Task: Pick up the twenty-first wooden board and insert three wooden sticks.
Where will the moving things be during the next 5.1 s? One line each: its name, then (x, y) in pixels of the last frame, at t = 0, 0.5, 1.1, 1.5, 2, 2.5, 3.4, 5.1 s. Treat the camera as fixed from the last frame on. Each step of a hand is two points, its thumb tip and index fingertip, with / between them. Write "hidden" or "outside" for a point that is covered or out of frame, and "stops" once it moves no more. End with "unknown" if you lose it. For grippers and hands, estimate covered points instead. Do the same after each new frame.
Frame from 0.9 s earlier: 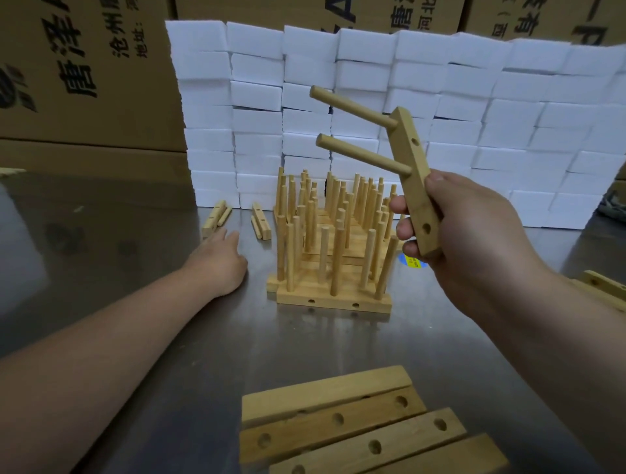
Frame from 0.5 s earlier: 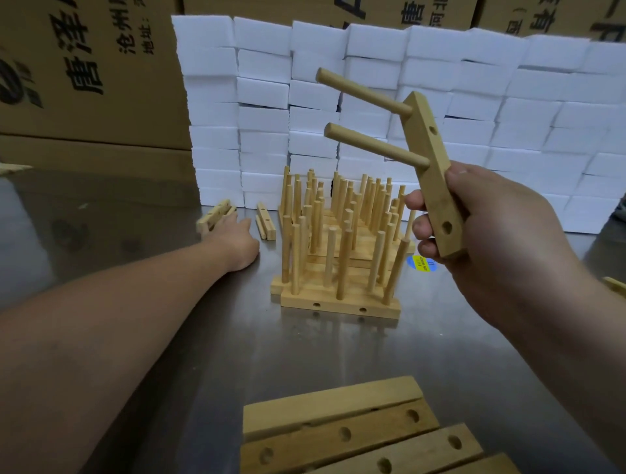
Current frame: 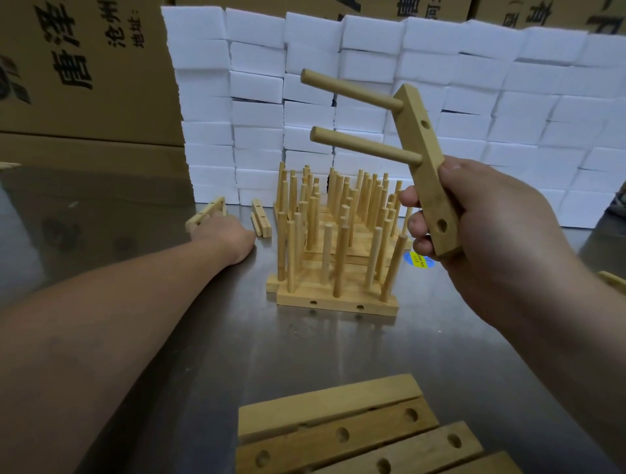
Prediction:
wooden board with pegs: (427, 170) (423, 172) (442, 166) (474, 160) (431, 181) (436, 176) (449, 165) (429, 180)
wooden stick: hidden hidden (208, 181) (375, 125) (389, 211) (391, 217) (402, 224) hidden
left hand: (244, 228)/(229, 230) (237, 226)/(233, 236) (201, 194)/(205, 185) (360, 114)/(392, 102) (420, 211)/(434, 207) (416, 216)/(425, 215) (420, 227)/(440, 211) unknown
right hand: (433, 164)/(405, 162) (429, 166)/(402, 161) (444, 164)/(417, 163) (477, 158)/(451, 158) (431, 174)/(410, 186) (434, 173)/(414, 178) (448, 159)/(428, 164) (428, 182)/(402, 189)

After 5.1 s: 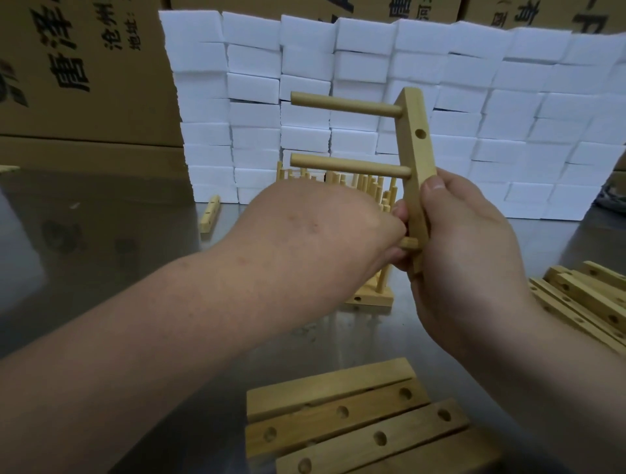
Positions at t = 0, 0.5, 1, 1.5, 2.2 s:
wooden board with pegs: (418, 178) (411, 169) (380, 218) (345, 277) (342, 307)
wooden stick: hidden hidden (486, 148) (409, 214) (389, 267)
right hand: (418, 179)/(394, 186) (414, 175)/(391, 181) (397, 200)/(357, 228) (401, 232)/(364, 274) (411, 300)/(395, 300)

